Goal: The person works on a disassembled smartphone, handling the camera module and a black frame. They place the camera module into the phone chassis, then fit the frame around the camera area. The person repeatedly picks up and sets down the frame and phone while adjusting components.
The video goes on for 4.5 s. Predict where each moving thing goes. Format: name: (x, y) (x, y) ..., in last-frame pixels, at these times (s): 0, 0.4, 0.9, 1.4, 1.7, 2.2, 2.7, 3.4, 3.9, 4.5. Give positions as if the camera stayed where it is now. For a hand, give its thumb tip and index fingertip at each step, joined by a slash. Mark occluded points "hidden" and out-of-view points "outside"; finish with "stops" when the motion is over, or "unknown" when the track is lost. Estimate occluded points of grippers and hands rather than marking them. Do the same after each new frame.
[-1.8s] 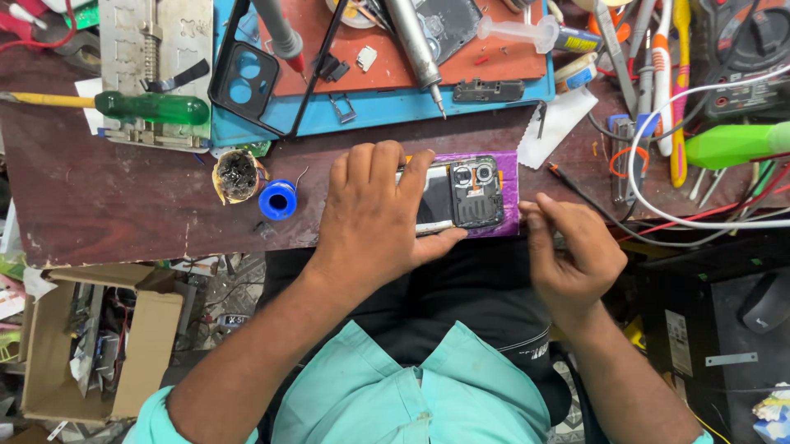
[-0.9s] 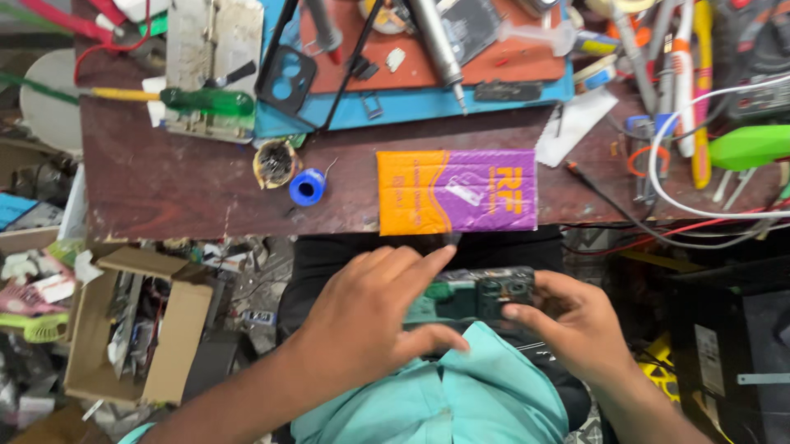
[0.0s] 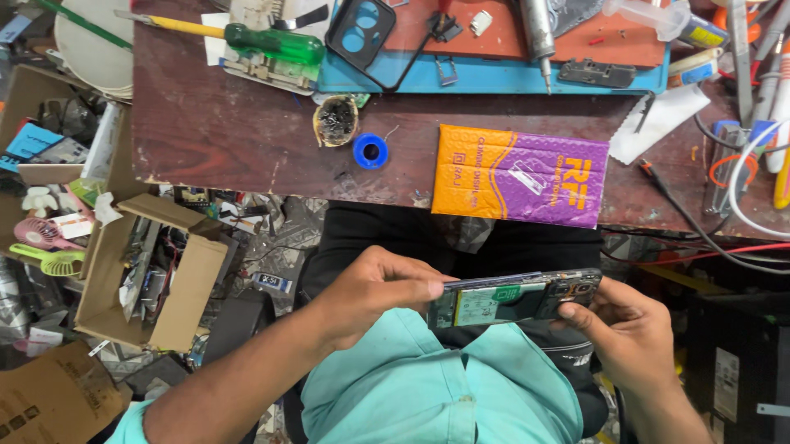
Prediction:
opened smartphone chassis: (513, 298) (496, 322) (491, 346) (507, 334) (523, 337) (531, 325) (521, 220) (530, 181) (533, 181) (554, 191)
left hand: (433, 290)/(449, 290) (453, 319)/(456, 316) (459, 355)/(458, 347) (480, 354)/(482, 340) (467, 383)/(486, 348) (469, 343)/(492, 314) (507, 190)/(512, 182) (509, 160)/(524, 140) (511, 167)/(528, 130) (448, 292)/(448, 280)
right hand: (564, 310)/(565, 279) (555, 324)/(554, 291) (540, 334)/(541, 302) (548, 330)/(549, 309) (552, 328)/(565, 317) (558, 324)/(570, 307) (577, 230)/(588, 183) (598, 204)/(619, 177) (605, 201)/(628, 168) (642, 204)/(623, 176)

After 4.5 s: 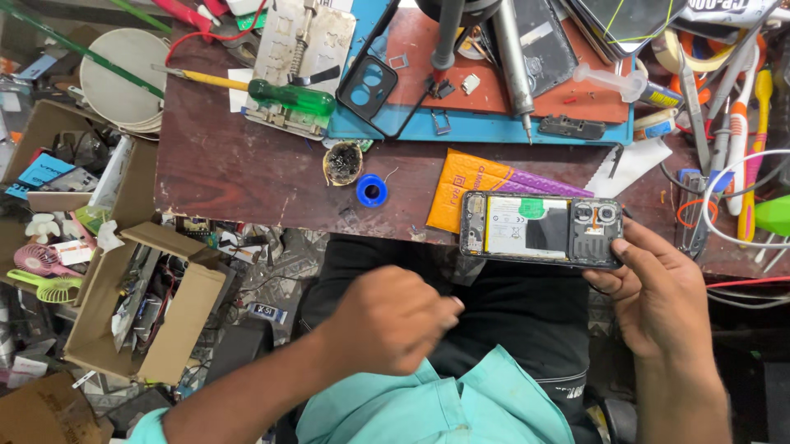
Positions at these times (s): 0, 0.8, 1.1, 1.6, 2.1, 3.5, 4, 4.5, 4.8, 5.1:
opened smartphone chassis: (541, 229) (442, 360) (480, 322) (529, 221) (514, 219) stops
silver electric screwdriver: (513, 64) (513, 64) (513, 64) (513, 64) (513, 64) outside (543, 22) stops
dark grey phone back cover: (544, 49) (544, 49) (544, 49) (544, 49) (544, 49) outside hidden hidden hidden hidden
blue silicone work mat: (481, 128) (481, 128) (481, 128) (481, 128) (481, 128) (481, 128) (481, 128) (460, 127) (447, 114) (476, 127)
red-orange rubber mat: (491, 80) (491, 80) (491, 80) (491, 80) (491, 80) (491, 80) (491, 80) (477, 87) (460, 88) (504, 90)
left hand: (442, 323)/(442, 312) (423, 336)/(416, 320) (429, 334)/(427, 323) (430, 333)/(426, 313) (430, 336)/(426, 316) (423, 338)/(418, 321) (425, 336)/(419, 318) stops
right hand: (622, 242)/(604, 216) (512, 337)/(496, 311) (559, 307)/(546, 277) (603, 259)/(595, 233) (579, 217)/(602, 193) (556, 24)/(566, 16) (508, 109)/(529, 69) (506, 127)/(518, 94) (528, 110)/(528, 94) (497, 143)/(499, 139)

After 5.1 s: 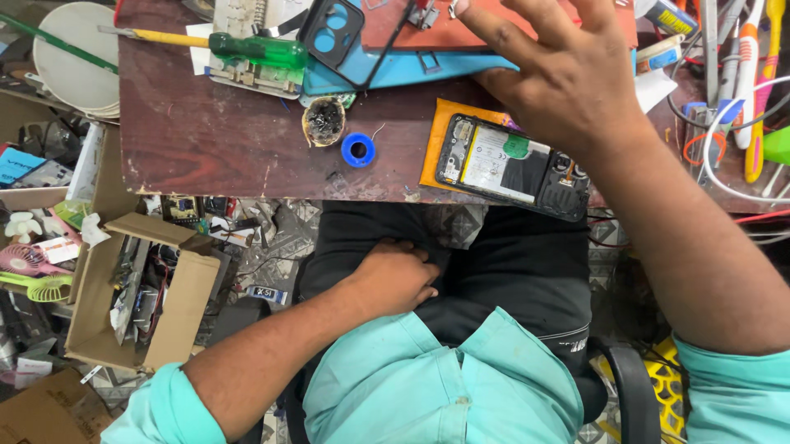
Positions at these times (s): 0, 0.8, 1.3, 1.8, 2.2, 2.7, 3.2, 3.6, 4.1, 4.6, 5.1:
tiny black side-button strip: hidden hidden (521, 255) (515, 256) (514, 255) (516, 270) (524, 251) (533, 218) (544, 179) (553, 143) (542, 140)
left hand: (433, 299)/(423, 283) (464, 301)/(463, 292) (508, 259)/(504, 250) (497, 260)/(498, 251) (492, 260)/(494, 252) (500, 265)/(495, 259) (521, 259)/(520, 242) (521, 147)/(513, 138) (512, 140)/(514, 138) (518, 136)/(516, 133) (505, 131)/(507, 131)
right hand: (491, 85)/(493, 80) (551, 224)/(552, 210) (532, 265)/(542, 250) (526, 254)/(537, 254) (524, 256)/(539, 257) (524, 283)/(536, 249) (529, 263)/(537, 247) (585, 168)/(593, 152) (558, 183)/(575, 166) (574, 152)/(587, 137) (565, 154)/(572, 137)

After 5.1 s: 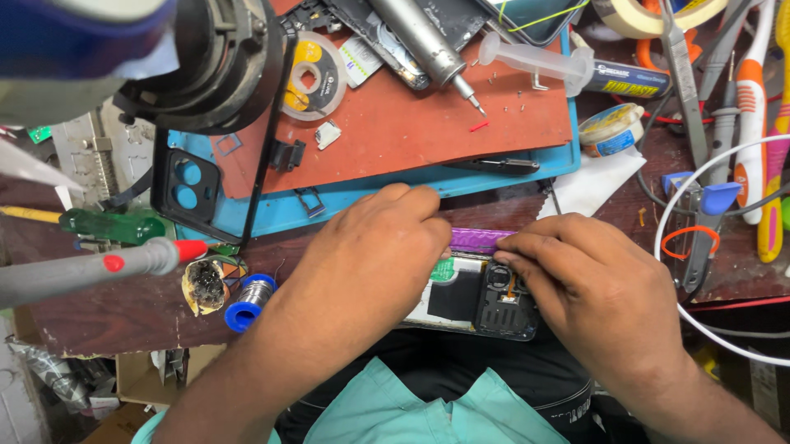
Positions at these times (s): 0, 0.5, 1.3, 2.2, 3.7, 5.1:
left hand: (422, 254)/(427, 251) (434, 246)/(436, 237) (475, 241)/(464, 235) (476, 224)/(490, 212) (469, 227)/(496, 190) (460, 252)/(448, 253)
right hand: (507, 263)/(511, 243) (510, 261)/(515, 242) (526, 255)/(534, 237) (549, 266)/(538, 246) (509, 274)/(500, 264) (515, 265)/(505, 243)

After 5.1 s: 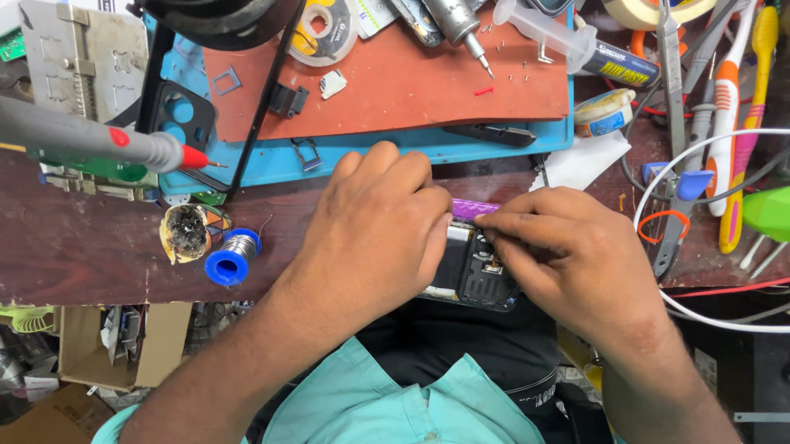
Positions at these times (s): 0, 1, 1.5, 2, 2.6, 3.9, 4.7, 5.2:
opened smartphone chassis: (444, 259) (436, 263) (437, 264) (435, 263) (413, 260) (491, 349) (509, 382) (503, 378)
left hand: (448, 220)/(436, 220) (427, 229)/(443, 217) (424, 233)/(437, 221) (426, 232)/(440, 222) (408, 314)/(418, 208) (437, 415)/(447, 389) outside outside
right hand: (498, 240)/(490, 217) (498, 241)/(488, 220) (494, 238)/(490, 210) (503, 238)/(498, 210) (487, 305)/(506, 220) (519, 357)/(499, 331) (519, 388)/(489, 361) (513, 378)/(486, 359)

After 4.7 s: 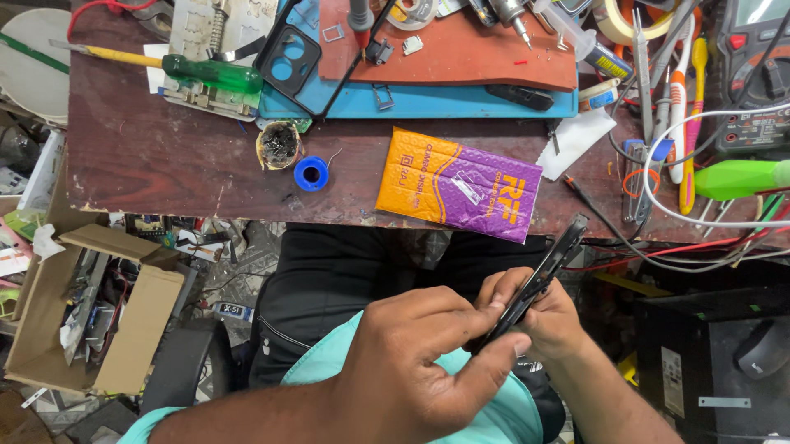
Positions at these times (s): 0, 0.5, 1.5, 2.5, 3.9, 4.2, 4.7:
opened smartphone chassis: (531, 289) (525, 286) (499, 276) (493, 270) (445, 235) (451, 209) (455, 202)
left hand: (514, 354)/(501, 312) (506, 325)/(497, 309) (475, 288)/(465, 276) (478, 290)/(466, 248) (453, 234)/(423, 231) (464, 203)/(448, 175) (485, 211)/(468, 172)
right hand: (530, 317)/(502, 303) (524, 312)/(499, 302) (504, 306)/(490, 288) (501, 299)/(488, 284) (599, 202)/(603, 190) (552, 149)/(566, 142) (566, 158)/(577, 147)

